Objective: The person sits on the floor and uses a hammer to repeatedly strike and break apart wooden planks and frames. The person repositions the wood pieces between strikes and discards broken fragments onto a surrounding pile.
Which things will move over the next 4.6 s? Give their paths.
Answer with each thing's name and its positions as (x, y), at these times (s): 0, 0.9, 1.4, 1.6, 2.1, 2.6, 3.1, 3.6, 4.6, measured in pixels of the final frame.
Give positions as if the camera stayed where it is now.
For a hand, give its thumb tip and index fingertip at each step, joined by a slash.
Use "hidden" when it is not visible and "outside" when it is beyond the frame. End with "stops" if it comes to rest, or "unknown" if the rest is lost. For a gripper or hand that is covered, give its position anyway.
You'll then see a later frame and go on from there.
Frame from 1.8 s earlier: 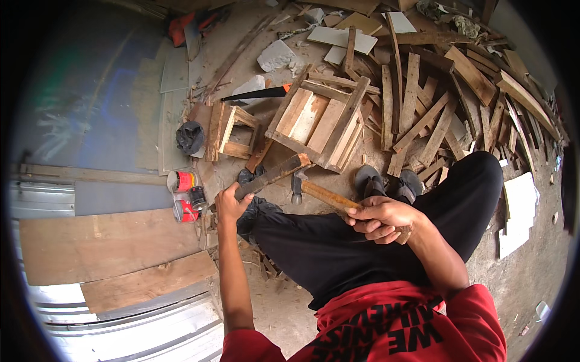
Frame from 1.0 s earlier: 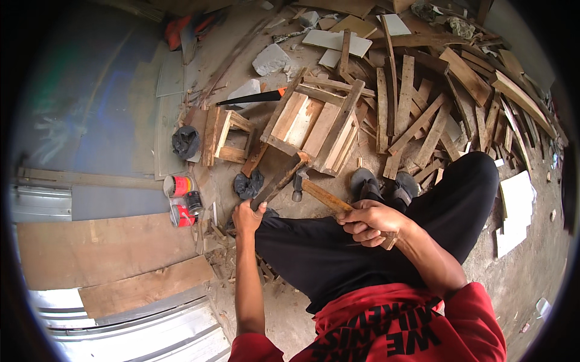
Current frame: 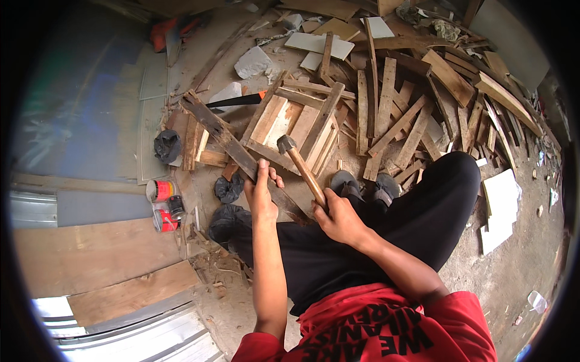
claw hammer with wooden handle: (306, 175) (346, 157) (415, 148) (401, 143) (533, 166) (465, 209) hidden hidden (463, 216)
dark narrow wooden slat: (243, 157) (306, 149) (361, 122) (371, 119) (366, 118) stops
thick beam of two joined planks: (510, 100) (510, 100) (510, 100) (510, 100) (510, 100) (510, 100) (503, 96) (508, 107) (491, 162)
left hand: (259, 160)/(267, 164) (295, 140)/(315, 143) (332, 162)/(336, 161) (335, 167)/(338, 165) (329, 142)/(335, 150) (511, 140)/(505, 137) (471, 71)/(473, 79) (449, 77)/(447, 80) (449, 154)/(432, 104)
right hand: (314, 205)/(323, 204) (322, 189)/(336, 181) (386, 153)/(387, 158) (381, 154)/(382, 160) (512, 182)/(510, 164) (449, 218)/(457, 220) (478, 85)/(471, 97) (486, 94)/(483, 100) (442, 158)/(434, 138)

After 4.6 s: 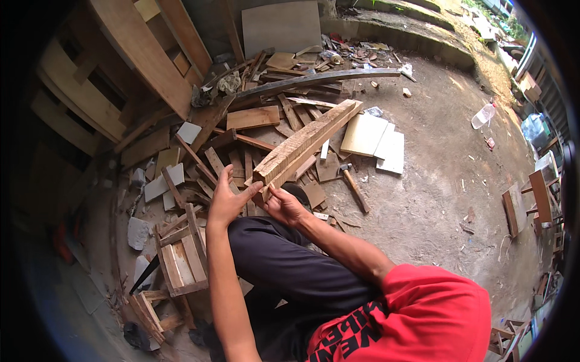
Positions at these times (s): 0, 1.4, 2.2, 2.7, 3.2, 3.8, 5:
claw hammer with wooden handle: (355, 188) (355, 188) hidden hidden (350, 187) (286, 114) (234, 230)
thick beam of two joined planks: (308, 140) (291, 144) (105, 183) (152, 229) (177, 204) (154, 225) (168, 218)
left hand: (260, 183)/(231, 165) (245, 194)/(237, 170) (80, 195)/(95, 139) (155, 217)/(139, 214) (134, 223)/(137, 215) (161, 197)/(141, 219) (145, 211)/(158, 186)
right hand: (272, 184)/(259, 179) (298, 127)/(289, 135) (199, 214)/(179, 169) (314, 161)/(312, 152) (349, 200)/(356, 196) (302, 112)/(299, 108) (268, 237)/(255, 218)

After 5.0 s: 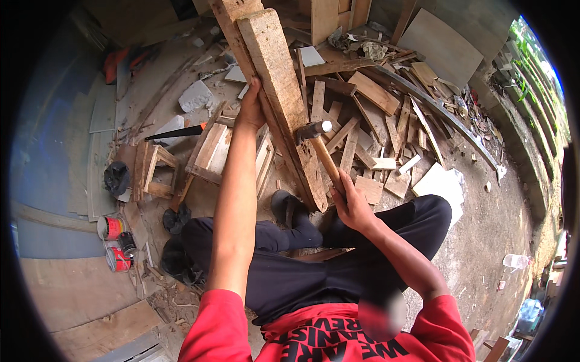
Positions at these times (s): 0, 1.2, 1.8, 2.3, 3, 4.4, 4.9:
thick beam of two joined planks: (279, 100) (282, 89) (289, 92) (291, 85) (281, 88) (290, 91) (296, 88)
left hand: (250, 77)/(275, 70) (255, 68)/(276, 64) (263, 65)/(284, 64) (262, 70)/(284, 66) (261, 67)/(280, 65) (262, 65)/(284, 64) (279, 66)/(294, 64)
right hand: (334, 193)/(338, 168) (320, 183)/(327, 173) (327, 193)/(337, 177) (315, 184)/(326, 167) (319, 140)/(319, 144) (317, 149)/(323, 136) (322, 151)/(331, 145)

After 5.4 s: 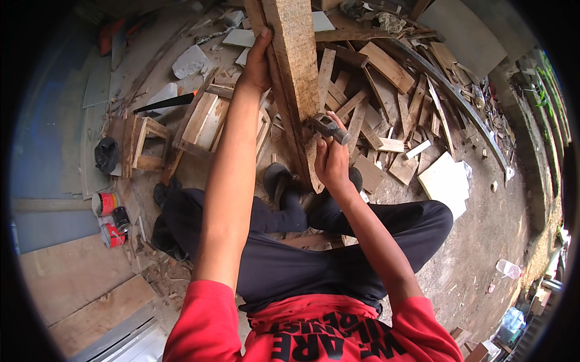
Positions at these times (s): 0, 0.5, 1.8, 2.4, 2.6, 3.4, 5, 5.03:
claw hammer with wooden handle: (330, 145) (334, 136) (326, 147) (321, 158) (335, 146) (327, 153) stops
left hand: (265, 29)/(288, 26) (268, 28)/(288, 25) (258, 35)/(286, 29) (252, 37)/(276, 29) (271, 32)/(288, 29) (273, 31)/(294, 28) (255, 39)/(277, 35) (256, 38)/(279, 35)
right hand: (321, 139)/(325, 124) (327, 128)/(330, 121) (316, 145)/(319, 140) (311, 154)/(318, 138) (322, 143)/(332, 134) (316, 157)/(322, 151) (317, 170)/(328, 169) (316, 171)/(327, 170)

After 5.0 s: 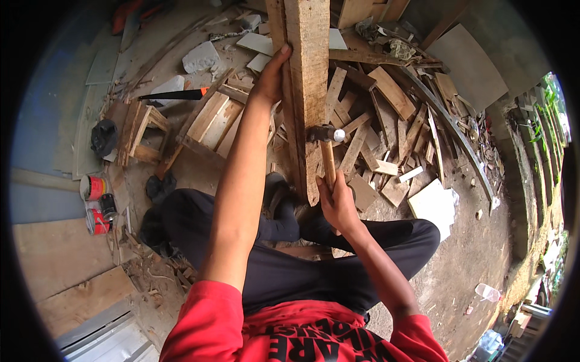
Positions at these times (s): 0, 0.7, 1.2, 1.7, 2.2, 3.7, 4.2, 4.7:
claw hammer with wooden handle: (329, 167) (327, 162) (319, 164) (314, 166) (314, 150) (316, 172) (341, 144) (379, 173)
thick beam of two joined planks: (304, 72) (299, 68) (302, 66) (298, 67) (272, 68) (286, 71) (290, 74) (314, 80)
left hand: (284, 45)/(302, 45) (273, 42)/(298, 41) (276, 40)/(301, 39) (273, 39)/(296, 38) (248, 39)/(271, 39) (258, 46)/(286, 43) (267, 45)/(286, 43) (306, 46)/(315, 45)
right hand: (320, 181)/(329, 181) (316, 171)/(322, 172) (309, 173)/(312, 171) (300, 167)/(315, 153) (308, 165)/(317, 158) (305, 177)/(314, 161) (339, 171)/(328, 176) (368, 196)/(366, 197)

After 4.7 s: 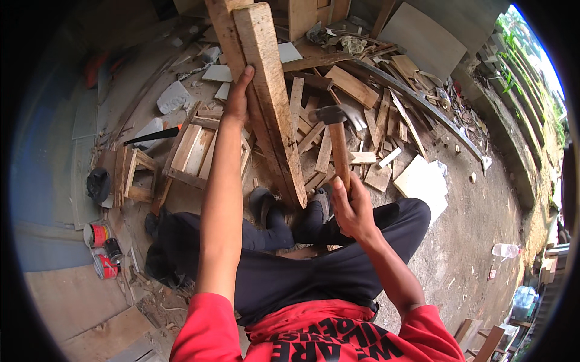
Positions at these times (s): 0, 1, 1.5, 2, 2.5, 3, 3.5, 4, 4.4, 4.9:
claw hammer with wooden handle: (340, 158) (341, 169) (355, 135) (367, 128) (380, 132) (344, 163) (330, 184) (341, 171) (331, 198) (346, 162)
thick beam of two joined planks: (265, 95) (288, 90) (295, 90) (292, 89) (280, 90) (266, 96) (264, 94) (267, 93) (275, 95) (277, 93)
left hand: (248, 68)/(260, 64) (277, 61)/(288, 61) (289, 64)/(299, 64) (287, 64)/(297, 65) (267, 65)/(279, 62) (247, 69)/(263, 64) (249, 67)/(266, 62) (250, 67)/(266, 62) (259, 67)/(272, 63) (264, 65)/(276, 62)
right hand: (334, 182)/(335, 184) (349, 193)/(360, 189) (359, 164)/(367, 173) (365, 162)/(370, 174) (366, 168)/(364, 180) (336, 196)/(340, 200) (329, 209)/(334, 206) (338, 199)/(342, 204) (336, 218)/(345, 220) (346, 188)/(353, 195)

